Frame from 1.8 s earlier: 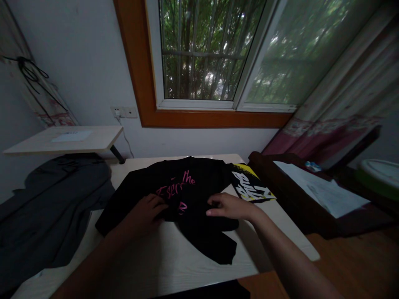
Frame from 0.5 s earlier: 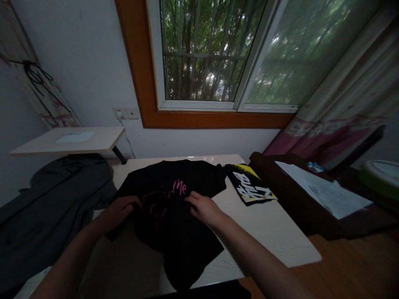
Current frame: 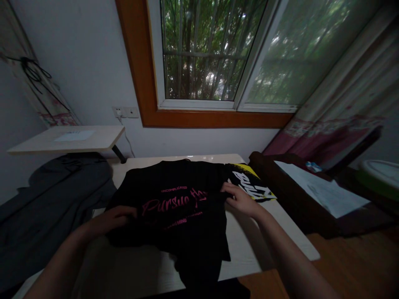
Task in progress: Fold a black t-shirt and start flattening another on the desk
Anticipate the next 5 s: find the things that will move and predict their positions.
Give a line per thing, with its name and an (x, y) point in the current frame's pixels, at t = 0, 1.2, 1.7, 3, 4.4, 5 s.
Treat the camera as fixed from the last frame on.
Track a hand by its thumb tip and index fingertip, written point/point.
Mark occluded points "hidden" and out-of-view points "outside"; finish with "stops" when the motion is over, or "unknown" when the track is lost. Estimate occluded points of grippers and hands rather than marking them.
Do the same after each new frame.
left hand: (131, 219)/(134, 220) (151, 204)/(152, 191) (145, 187)/(146, 182) (147, 166)/(145, 164) (159, 184)/(162, 178) (159, 185)/(161, 179)
right hand: (229, 199)/(222, 200) (208, 190)/(207, 184) (221, 174)/(220, 176) (205, 159)/(204, 160) (233, 176)/(231, 171) (239, 157)/(239, 156)

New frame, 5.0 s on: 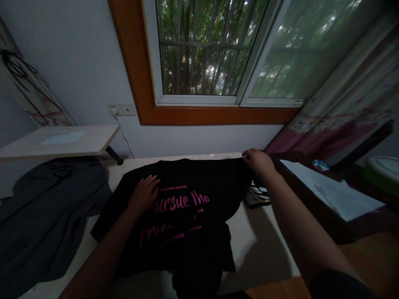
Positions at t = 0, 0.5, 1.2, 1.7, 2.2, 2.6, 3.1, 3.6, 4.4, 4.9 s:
right hand: (244, 157)/(243, 156) (234, 161)/(234, 161) (201, 187)/(199, 179) stops

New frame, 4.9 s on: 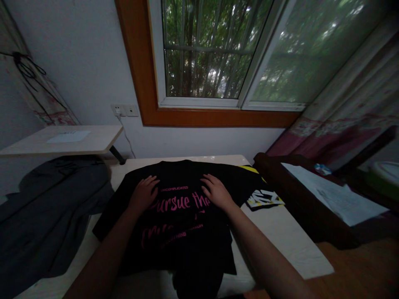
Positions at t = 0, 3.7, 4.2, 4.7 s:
left hand: (157, 188)/(160, 181) (66, 187)/(50, 177) (135, 187)/(137, 184) (135, 179)/(134, 172)
right hand: (203, 187)/(201, 180) (204, 188)/(201, 180) (206, 182)/(206, 176) (209, 172)/(211, 168)

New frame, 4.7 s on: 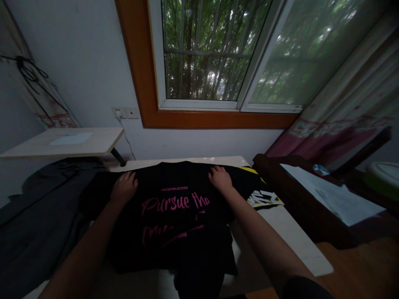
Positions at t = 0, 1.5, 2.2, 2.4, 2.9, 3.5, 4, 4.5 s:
black t-shirt with pink lettering: (175, 222) (177, 210) (177, 210) (177, 211) (178, 210) (177, 199) (177, 199) (178, 202)
left hand: (136, 180)/(135, 173) (142, 168)/(142, 162) (129, 215)/(129, 204) (130, 212)/(134, 201) (131, 196)/(137, 189) (133, 178)/(138, 174) (133, 190)/(138, 182) (143, 220)/(156, 215)
right hand: (209, 173)/(211, 169) (209, 165)/(211, 159) (219, 201)/(217, 192) (218, 201)/(213, 193) (216, 189)/(210, 181) (211, 176)/(206, 167) (210, 184)/(208, 175) (218, 211)/(215, 191)

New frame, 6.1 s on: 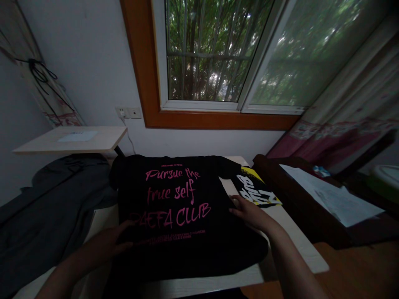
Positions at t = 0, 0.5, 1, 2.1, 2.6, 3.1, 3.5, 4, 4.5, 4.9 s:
black t-shirt with pink lettering: (176, 213) (176, 214) (175, 214) (175, 216) (175, 216) (176, 222) (175, 224) stops
right hand: (231, 210)/(230, 200) (233, 209)/(234, 204) (229, 220)/(221, 210) (230, 207)/(225, 192) (227, 200)/(224, 188) (236, 213)/(227, 204) (234, 213)/(227, 201) (229, 204)/(224, 200) (237, 190)/(236, 184) (232, 173)/(235, 173)

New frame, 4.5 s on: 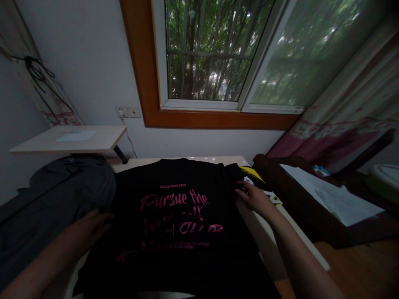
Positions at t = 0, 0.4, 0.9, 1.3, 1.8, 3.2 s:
left hand: (107, 228)/(114, 222) (151, 195)/(155, 189) (153, 187)/(153, 179) (155, 187)/(156, 179) (195, 202)/(200, 193) (187, 188)/(186, 181)
right hand: (237, 190)/(237, 184) (233, 173)/(236, 173) (249, 167)/(250, 167) (252, 171)/(255, 171) (238, 165)/(240, 160) (233, 202)/(225, 194)

